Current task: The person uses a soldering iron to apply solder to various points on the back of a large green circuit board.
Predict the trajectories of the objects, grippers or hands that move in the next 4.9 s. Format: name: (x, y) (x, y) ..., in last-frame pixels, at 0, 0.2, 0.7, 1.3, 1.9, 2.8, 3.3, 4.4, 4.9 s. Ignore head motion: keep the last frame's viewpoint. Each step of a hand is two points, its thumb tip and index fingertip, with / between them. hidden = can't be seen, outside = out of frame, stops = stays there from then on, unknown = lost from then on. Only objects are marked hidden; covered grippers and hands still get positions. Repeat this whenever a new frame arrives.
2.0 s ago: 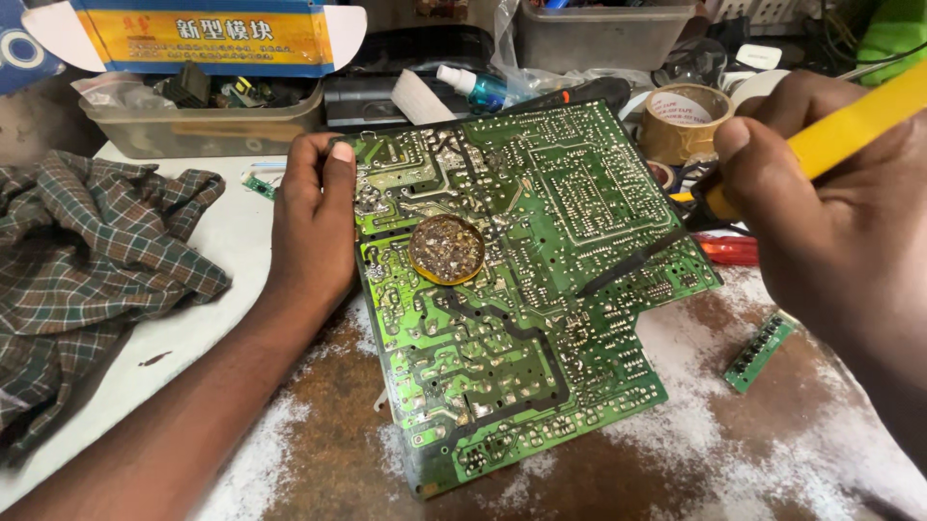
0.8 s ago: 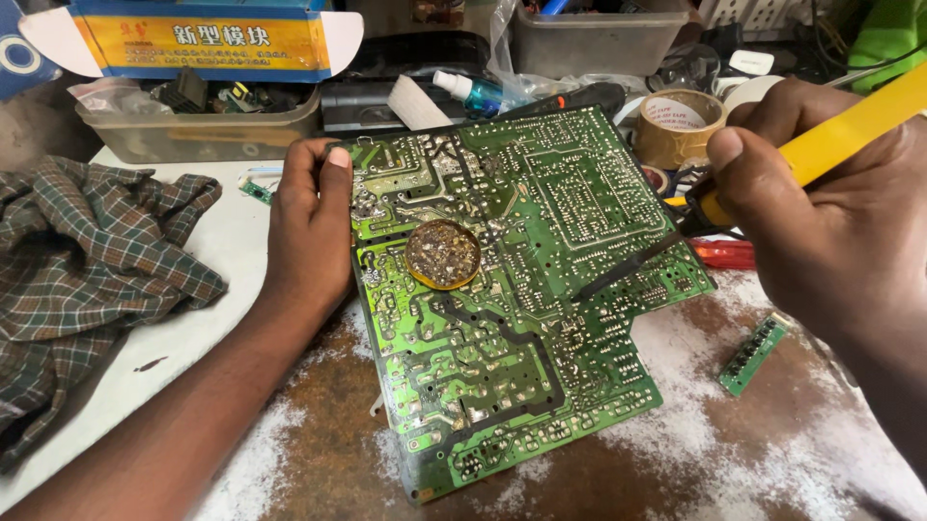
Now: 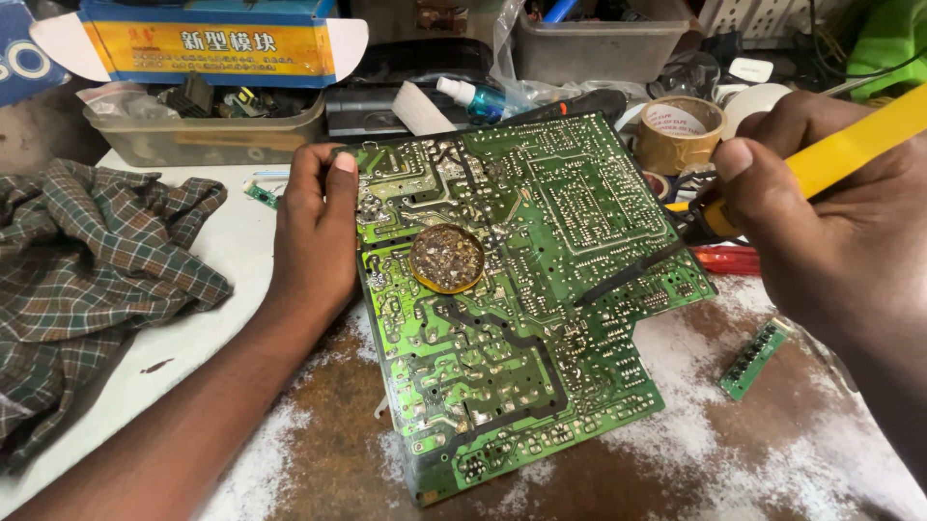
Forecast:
right hand: (731, 145)/(757, 205) (736, 144)/(758, 201) (735, 146)/(761, 203) (727, 156)/(751, 204) (714, 157)/(744, 212) (716, 154)/(752, 209) (724, 139)/(756, 192) (722, 154)/(751, 205) (718, 143)/(737, 198)

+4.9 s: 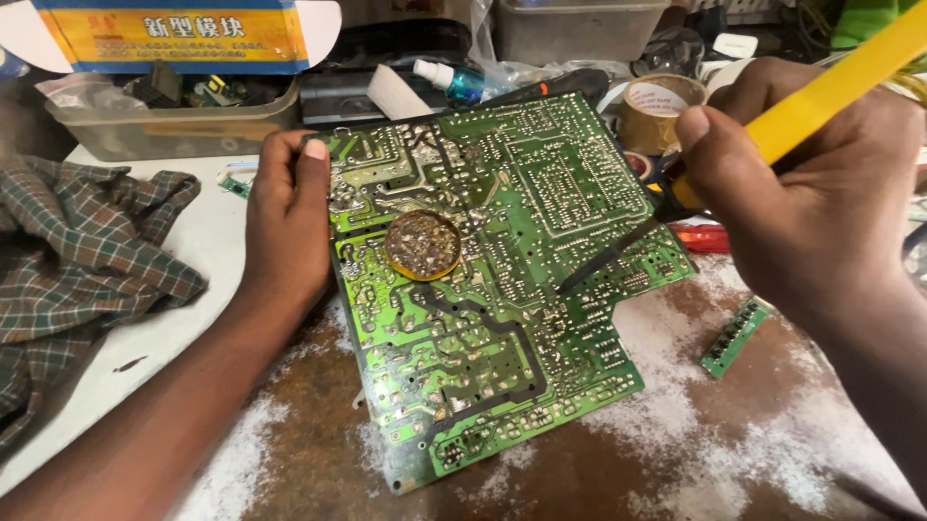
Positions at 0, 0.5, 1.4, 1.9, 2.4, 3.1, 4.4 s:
yellow-handled soldering iron: (775, 133) (795, 124) (745, 120) (763, 114) (768, 130) (782, 142) (799, 142)
right hand: (692, 115)/(713, 171) (700, 118)/(715, 178) (690, 118)/(689, 153) (698, 109)/(706, 153) (686, 118)/(718, 173) (702, 124)/(724, 173) (727, 121)/(753, 193)

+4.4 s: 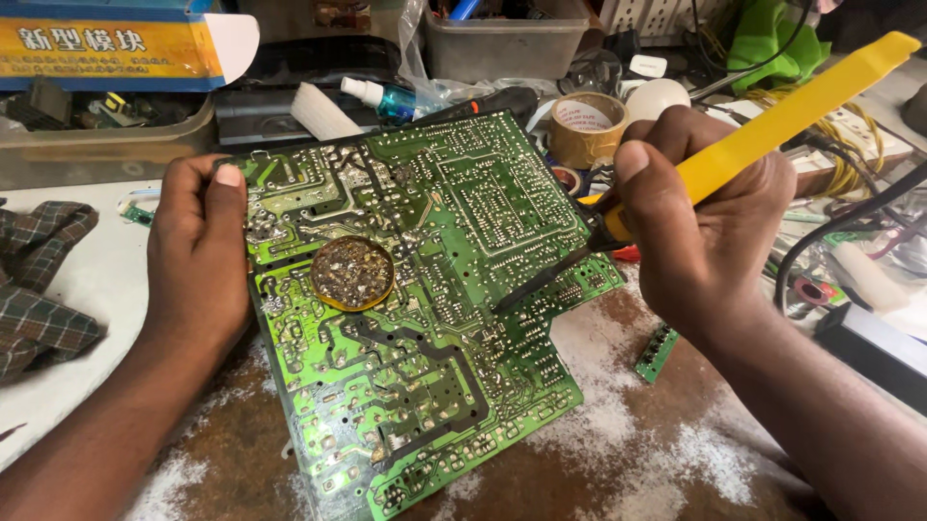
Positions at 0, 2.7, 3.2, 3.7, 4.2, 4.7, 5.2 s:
yellow-handled soldering iron: (705, 171) (671, 162) (659, 163) (681, 153) (696, 182) (709, 176) (700, 187)
right hand: (639, 150)/(668, 219) (606, 152)/(641, 205) (598, 153)/(637, 209) (618, 142)/(641, 197) (621, 163)/(653, 219) (635, 158)/(661, 207) (626, 169)/(657, 219)

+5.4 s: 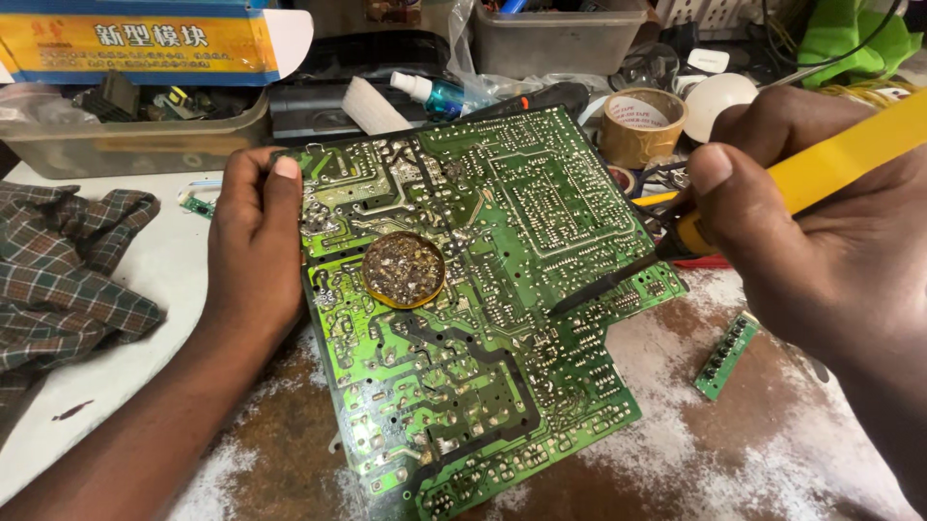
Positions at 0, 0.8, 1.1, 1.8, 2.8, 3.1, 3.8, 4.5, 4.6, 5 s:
yellow-handled soldering iron: (797, 182) (786, 177) (785, 179) (780, 193) (773, 246) (776, 209) (778, 210) (776, 192) (774, 195) (782, 194)
right hand: (706, 154)/(745, 216) (700, 150)/(730, 214) (698, 153)/(726, 208) (695, 177)/(723, 214) (675, 209)/(704, 251) (681, 184)/(715, 235) (674, 192)/(699, 245) (681, 175)/(706, 230) (680, 176)/(706, 231) (689, 168)/(720, 226)

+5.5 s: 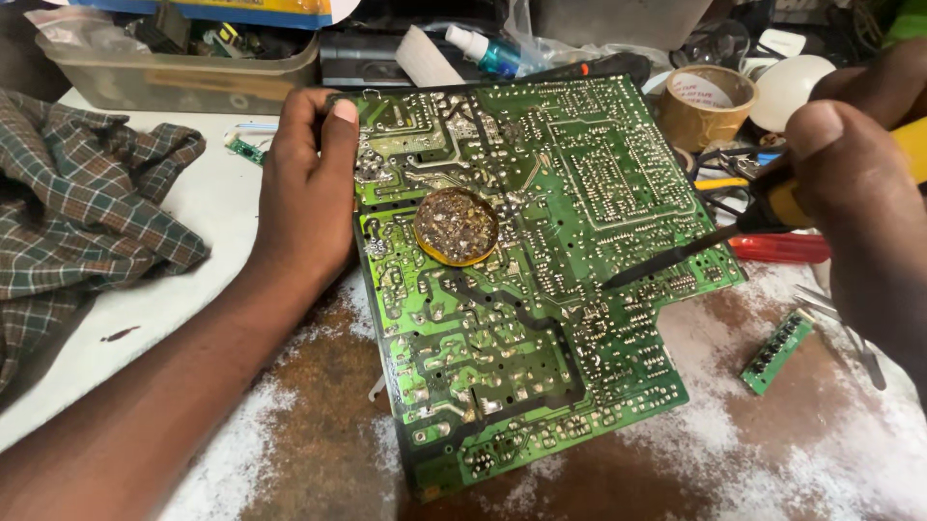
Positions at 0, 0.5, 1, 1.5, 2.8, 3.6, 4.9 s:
yellow-handled soldering iron: (905, 153) (792, 207) (793, 206) (906, 134) (832, 209) outside outside
right hand: (818, 130)/(816, 163) (821, 140)/(810, 181) (818, 136)/(795, 179) (814, 116)/(818, 167) (853, 130)/(793, 133) (829, 127)/(836, 157) (821, 137)/(840, 165)

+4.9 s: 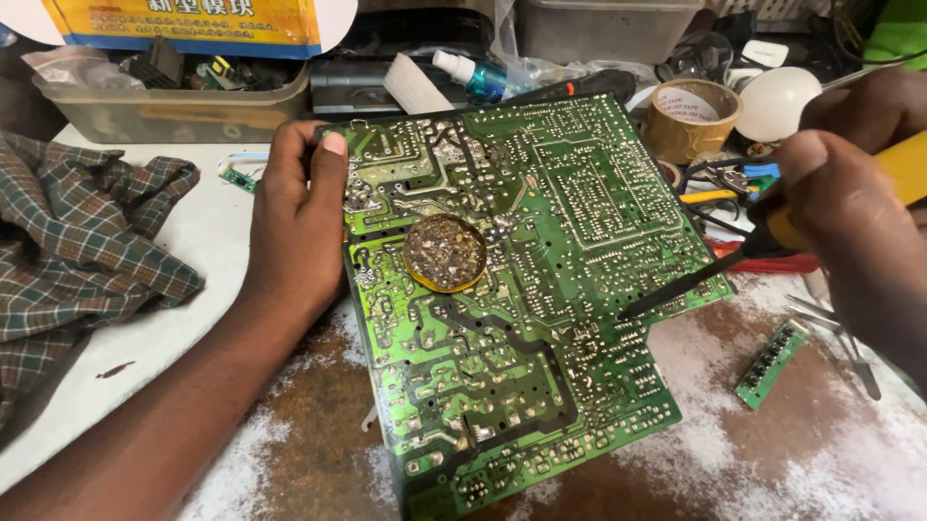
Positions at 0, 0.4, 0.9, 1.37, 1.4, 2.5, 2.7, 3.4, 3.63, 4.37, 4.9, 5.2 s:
yellow-handled soldering iron: (898, 172) (885, 180) (880, 177) (880, 177) (878, 177) (878, 183) (880, 179) (881, 180) (883, 178) (889, 182) (886, 184) (894, 184)
right hand: (794, 156)/(816, 181) (777, 158)/(815, 199) (770, 147)/(813, 197) (766, 146)/(810, 198) (766, 147)/(810, 197) (769, 152)/(817, 198) (771, 150)/(815, 206) (768, 151)/(804, 210) (772, 152)/(810, 212) (776, 154)/(816, 208) (783, 153)/(814, 205) (788, 158)/(818, 197)

